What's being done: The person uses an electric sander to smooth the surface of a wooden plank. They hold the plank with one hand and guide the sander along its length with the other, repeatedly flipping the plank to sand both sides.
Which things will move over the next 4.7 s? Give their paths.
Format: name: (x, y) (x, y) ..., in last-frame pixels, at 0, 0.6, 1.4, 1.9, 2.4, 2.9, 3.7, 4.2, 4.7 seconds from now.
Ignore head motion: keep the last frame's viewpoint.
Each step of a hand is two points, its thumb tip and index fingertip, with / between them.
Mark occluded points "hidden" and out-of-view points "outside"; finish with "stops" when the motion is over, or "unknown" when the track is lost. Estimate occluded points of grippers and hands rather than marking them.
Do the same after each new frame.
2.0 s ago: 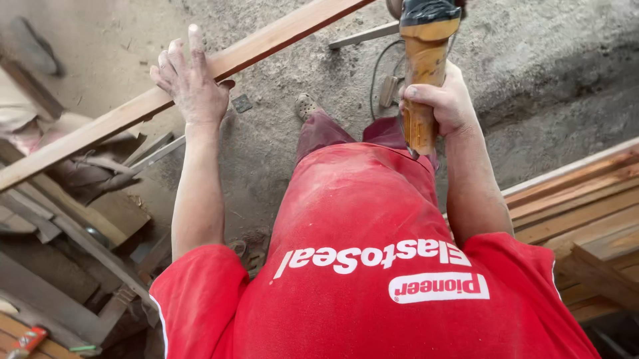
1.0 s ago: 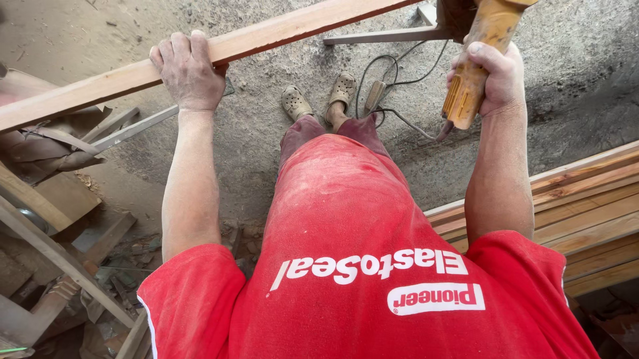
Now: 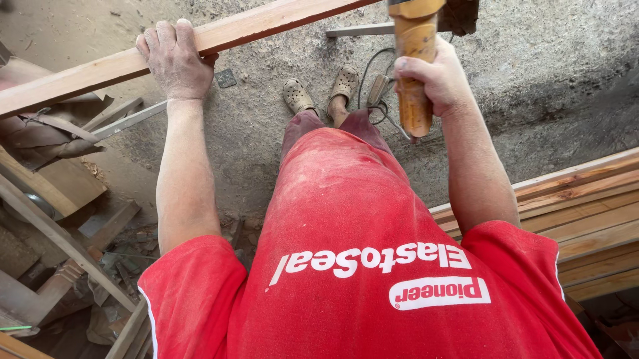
yellow and black electric sander: (416, 45) (514, 31) (444, 35) (571, 12) (395, 68) (285, 88) (444, 40) (316, 58) (256, 78)
long pale wooden plank: (240, 30) (260, 25) (262, 27) (253, 28) (231, 37) (208, 46) (215, 42) hidden hidden
right hand: (399, 65)/(402, 46) (494, 39)/(495, 24) (431, 66)/(431, 48) (564, 5)/outside (384, 101)/(381, 79) (282, 119)/(285, 92) (430, 49)/(437, 37) (307, 78)/(313, 62) (250, 100)/(256, 84)

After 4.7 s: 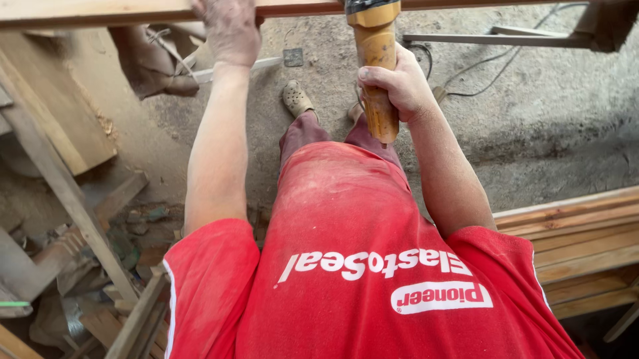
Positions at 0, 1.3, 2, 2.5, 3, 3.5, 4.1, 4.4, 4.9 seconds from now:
yellow and black electric sander: (375, 52) (498, 45) outside (447, 67) (312, 73) (381, 66) (445, 58) (336, 59) (510, 65)
long pale wooden plank: hidden outside (383, 0) (360, 7) (310, 8) (257, 9) (287, 10) (251, 5) (313, 9)
right hand: (364, 74)/(368, 60) (492, 79)/(484, 59) (631, 43)/(622, 32) (433, 97)/(430, 81) (305, 104)/(308, 80) (368, 89)/(371, 75) (426, 68)/(430, 58) (331, 90)/(333, 68) (499, 74)/(496, 61)

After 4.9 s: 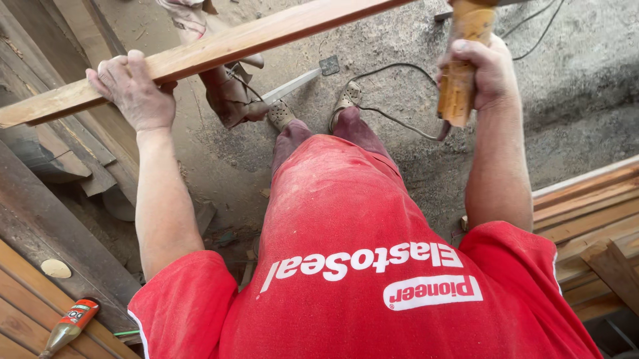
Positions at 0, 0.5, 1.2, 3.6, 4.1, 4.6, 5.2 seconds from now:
yellow and black electric sander: (469, 35) outside (322, 88) (194, 150) (201, 141) (258, 120) (358, 92)
long pale wooden plank: (275, 30) (357, 3) (360, 22) (261, 95) (298, 65) (299, 56) (222, 78)
left hand: (142, 89)/(141, 62) (170, 94)/(164, 65) (186, 96)/(149, 78) (182, 112)/(184, 107) (174, 111)/(182, 109) (138, 111)/(137, 100) (123, 103)/(104, 91)
right hand: (456, 47)/(457, 34) (560, 26)/(553, 9) (324, 126)/(322, 101) (200, 180)/(203, 154) (206, 168)/(210, 145) (260, 148)/(264, 129) (342, 113)/(350, 97)

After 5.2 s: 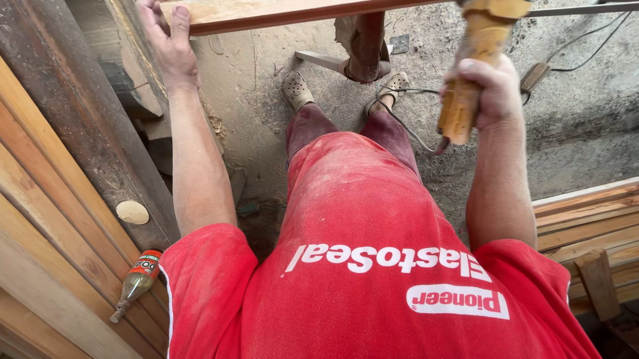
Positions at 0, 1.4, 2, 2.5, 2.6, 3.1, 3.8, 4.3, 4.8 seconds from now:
yellow and black electric sander: (481, 45) (604, 66) (589, 94) (538, 141) (539, 145) (518, 169) (597, 153) (604, 121) (600, 93)
long pale wooden plank: (310, 8) outside outside (322, 15) (307, 15) (328, 22) (429, 13) (419, 22) (407, 32)
left hand: (184, 10)/outside (437, 117)/(468, 92) (393, 93)/(406, 60) (252, 41)/outside (250, 39)/(225, 1) (275, 52)/(266, 10) (213, 37)/(221, 38) unknown
right hand: (459, 65)/(461, 53) (579, 92)/(571, 65) (558, 118)/(555, 93) (520, 154)/(514, 140) (516, 158)/(511, 146) (502, 177)/(494, 166) (582, 163)/(572, 152) (600, 130)/(584, 121) (608, 96)/(588, 74)

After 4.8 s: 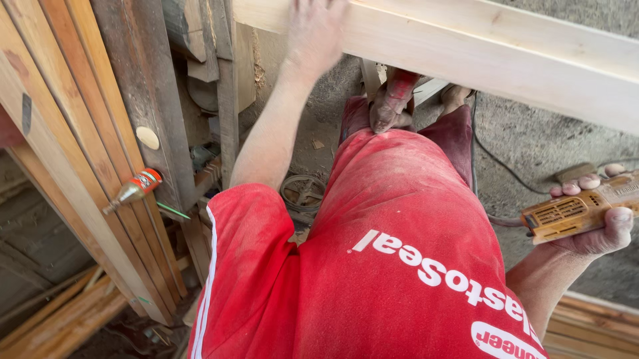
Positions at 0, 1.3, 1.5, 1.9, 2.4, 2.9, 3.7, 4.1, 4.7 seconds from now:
yellow and black electric sander: (604, 202) (369, 31) (337, 23) (301, 41) (301, 42) (293, 45) (290, 49) (311, 56) (333, 61)
long pale wooden plank: (469, 45) (442, 125) stops
left hand: (328, 24)/outside (413, 137)/(413, 105) (330, 103)/(337, 82) (295, 58)/(339, 67) (295, 63)/(339, 69) (287, 67)/(333, 71) (284, 64)/(329, 69) (302, 79)/(343, 79) (326, 81)/(355, 80)
right hand: (610, 208)/(604, 181) (369, 79)/(363, 52) (339, 71)/(340, 45) (304, 82)/(298, 53) (306, 88)/(301, 61) (299, 91)/(296, 62) (294, 89)/(287, 61) (315, 100)/(311, 69) (328, 103)/(326, 62)

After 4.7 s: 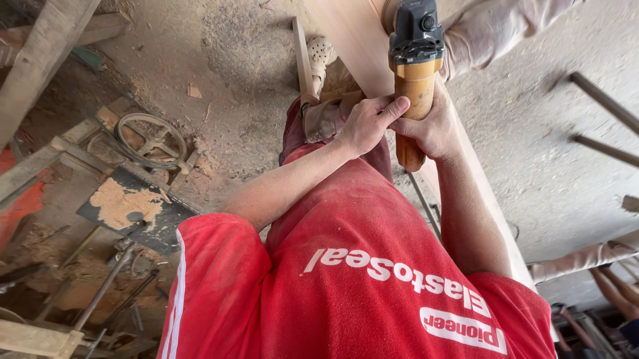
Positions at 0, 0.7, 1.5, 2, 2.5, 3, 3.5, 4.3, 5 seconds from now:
yellow and black electric sander: (415, 82) (391, 54) (388, 54) (390, 42) (416, 74) (419, 87) (458, 138) (463, 165) (474, 148)
left hand: (404, 101)/(409, 104) (374, 68)/(382, 78) (379, 67)/(379, 74) (377, 53)/(380, 65) (408, 87)/(402, 95) (413, 99)/(403, 107) (387, 41)/(403, 8) (404, 121)/(432, 102) (420, 159)/(430, 142)
right hand: (389, 122)/(407, 76) (365, 92)/(379, 54) (362, 90)/(375, 51) (364, 79)/(381, 40) (389, 104)/(409, 67) (392, 115)/(410, 86) (429, 153)/(436, 140) (443, 172)/(450, 152) (449, 156)/(456, 138)

